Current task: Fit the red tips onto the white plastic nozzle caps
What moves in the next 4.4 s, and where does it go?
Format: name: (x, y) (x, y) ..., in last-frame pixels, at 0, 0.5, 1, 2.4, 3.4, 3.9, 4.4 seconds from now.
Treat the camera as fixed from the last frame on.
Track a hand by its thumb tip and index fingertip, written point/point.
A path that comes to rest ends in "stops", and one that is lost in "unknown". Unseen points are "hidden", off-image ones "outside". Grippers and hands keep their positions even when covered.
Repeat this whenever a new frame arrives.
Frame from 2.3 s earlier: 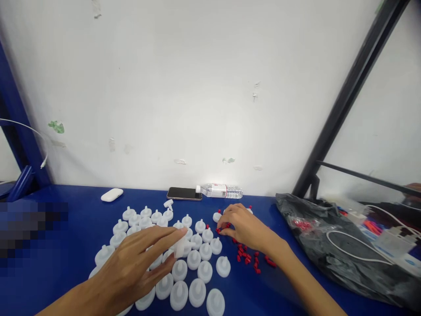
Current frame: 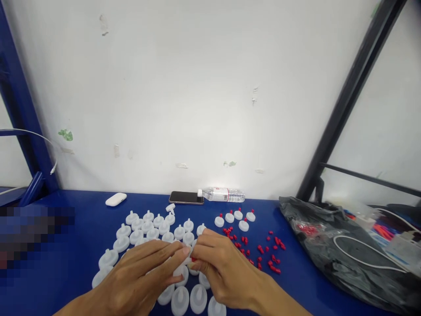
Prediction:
white nozzle cap: (187, 257) (252, 193) hidden (257, 231) stops
white nozzle cap: (209, 240) (209, 240) (209, 240) (185, 254) (185, 278) (186, 272) (185, 272)
small red tip: (193, 259) (260, 190) hidden (260, 224) stops
left hand: (169, 267)/(187, 253) (162, 256)/(183, 246) (162, 255)/(184, 248) (177, 264)/(190, 253) (177, 286)/(190, 273) (180, 274)/(192, 267) (179, 271)/(191, 265)
right hand: (195, 259)/(208, 274) (259, 189)/(271, 208) (247, 201)/(254, 216) (193, 258)/(191, 259) (234, 238)/(230, 237) (237, 233)/(232, 236) (238, 234)/(236, 239)

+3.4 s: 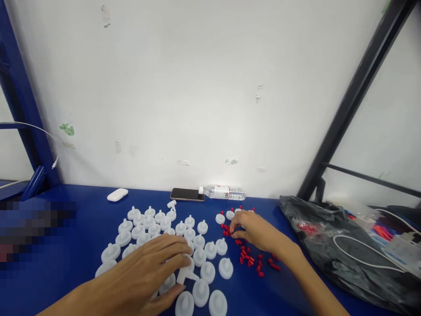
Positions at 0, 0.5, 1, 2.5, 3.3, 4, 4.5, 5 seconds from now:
white nozzle cap: (186, 273) (188, 267) (187, 267) (184, 250) (185, 248) (189, 248) (213, 221) (216, 231)
small red tip: hidden hidden (235, 231) (199, 246) hidden hidden (219, 217) hidden
left hand: (179, 280)/(192, 268) (182, 269)/(194, 262) (182, 266)/(193, 261) (179, 258)/(188, 244) (178, 258)/(188, 237) (182, 254)/(193, 234) (171, 244)/(189, 231) (171, 246)/(190, 234)
right hand: (234, 235)/(231, 235) (238, 230)/(233, 233) (239, 232)/(237, 237) (194, 251)/(193, 247) (201, 243)/(204, 263) (202, 239)/(205, 257) (221, 218)/(221, 221) (216, 235)/(219, 239)

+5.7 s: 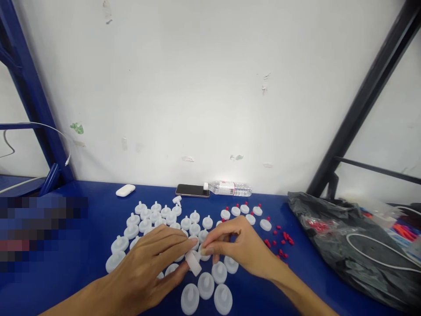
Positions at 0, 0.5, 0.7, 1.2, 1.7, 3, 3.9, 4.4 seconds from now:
white nozzle cap: (193, 262) (191, 241) (190, 239) (191, 239) (192, 241) (195, 251) (229, 210) (248, 219)
small red tip: hidden hidden hidden (239, 219) (205, 234) (204, 251) (237, 209) hidden
left hand: (185, 259)/(197, 245) (185, 247)/(196, 229) (182, 241)/(198, 228) (181, 242)/(197, 230) (185, 246)/(196, 232) (182, 257)/(200, 240) (179, 251)/(194, 227) (173, 247)/(195, 235)
right hand: (200, 250)/(200, 251) (217, 220)/(215, 220) (241, 219)/(241, 224) (241, 218)/(239, 223) (203, 242)/(205, 236) (206, 250)/(213, 265) (234, 207)/(254, 226) (245, 210)/(261, 225)

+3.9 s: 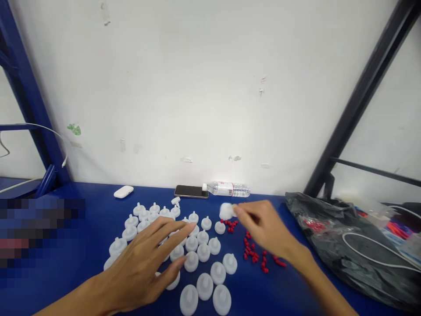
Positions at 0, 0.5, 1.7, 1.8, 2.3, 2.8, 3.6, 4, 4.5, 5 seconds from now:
white nozzle cap: (226, 211) (245, 219) (238, 223) stops
white nozzle cap: (207, 224) (207, 224) (207, 224) (207, 224) (205, 218) (180, 239) (182, 236) (182, 237) (189, 242) (187, 243)
small red tip: hidden hidden hidden hidden hidden hidden (247, 235) (244, 223) (202, 233) (198, 238)
left hand: (177, 252)/(192, 228) (171, 248)/(192, 235) (171, 250)/(194, 239) (172, 250)/(195, 240) (173, 250)/(193, 240) (181, 246)/(186, 225) (182, 241)/(188, 226) (181, 243)/(189, 226) (184, 250)/(192, 230) (184, 249)/(190, 228)
right hand: (232, 207)/(251, 226) (243, 210)/(259, 225) (235, 207)/(246, 223) (232, 205)/(236, 213) (213, 222)/(201, 213) (209, 248)/(186, 235) (253, 237)/(249, 236) (244, 223)/(245, 228) (202, 235)/(200, 233) (198, 241)/(193, 239)

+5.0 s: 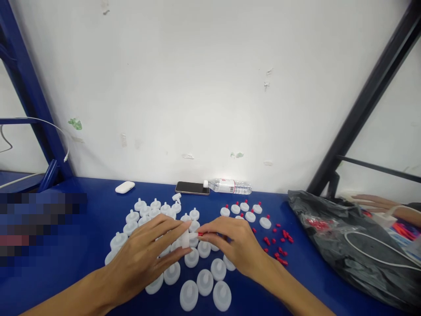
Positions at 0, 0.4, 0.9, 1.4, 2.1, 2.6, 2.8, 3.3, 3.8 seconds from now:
white nozzle cap: (221, 224) (221, 224) (221, 224) (221, 224) (221, 224) (221, 224) (215, 218) (189, 240) (189, 242)
white nozzle cap: (188, 239) (192, 250) (190, 255) (259, 187) (259, 213) stops
small red tip: (223, 218) (223, 218) (223, 218) (223, 218) (223, 218) (222, 217) (222, 214) (200, 241) (201, 239)
small red tip: (200, 234) (201, 244) (201, 252) (231, 230) (262, 207) stops
left hand: (185, 245)/(191, 224) (181, 255)/(195, 236) (183, 263)/(197, 242) (176, 239)/(192, 223) (175, 237)/(193, 230) (174, 237)/(192, 233) (174, 241)/(191, 232) (184, 247)/(193, 228) (188, 250)/(194, 234)
right hand: (200, 238)/(194, 235) (209, 240)/(201, 250) (214, 247)/(204, 261) (265, 183)/(267, 200) (268, 202)/(272, 202) (221, 220)/(218, 220) (221, 214)/(218, 215) (198, 245)/(198, 244) (198, 245)/(195, 243)

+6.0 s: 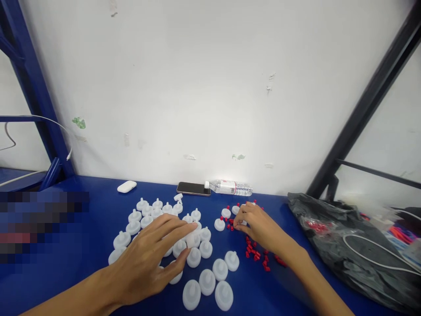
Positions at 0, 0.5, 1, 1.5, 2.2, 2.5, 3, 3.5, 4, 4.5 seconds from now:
white nozzle cap: (193, 238) (193, 238) (193, 238) (195, 240) (195, 246) (196, 252) (198, 263) (199, 271) (202, 250) (269, 195)
small red tip: hidden hidden (235, 226) (214, 237) (210, 242) (210, 246) (212, 262) (212, 272) (213, 251) hidden
left hand: (183, 244)/(197, 227) (184, 244)/(198, 226) (184, 245)/(198, 227) (186, 247)/(202, 233) (187, 249)/(205, 240) (191, 257)/(204, 243) (191, 272)/(208, 253) (189, 279)/(213, 263) (194, 262)/(211, 241) (169, 240)/(198, 241)
right hand: (236, 225)/(235, 228) (240, 227)/(237, 227) (236, 225)/(237, 229) (215, 240)/(217, 243) (211, 244)/(212, 247) (208, 248)/(208, 252) (208, 265)/(205, 271) (208, 272)/(205, 282) (209, 257)/(222, 273) (273, 191)/(277, 205)

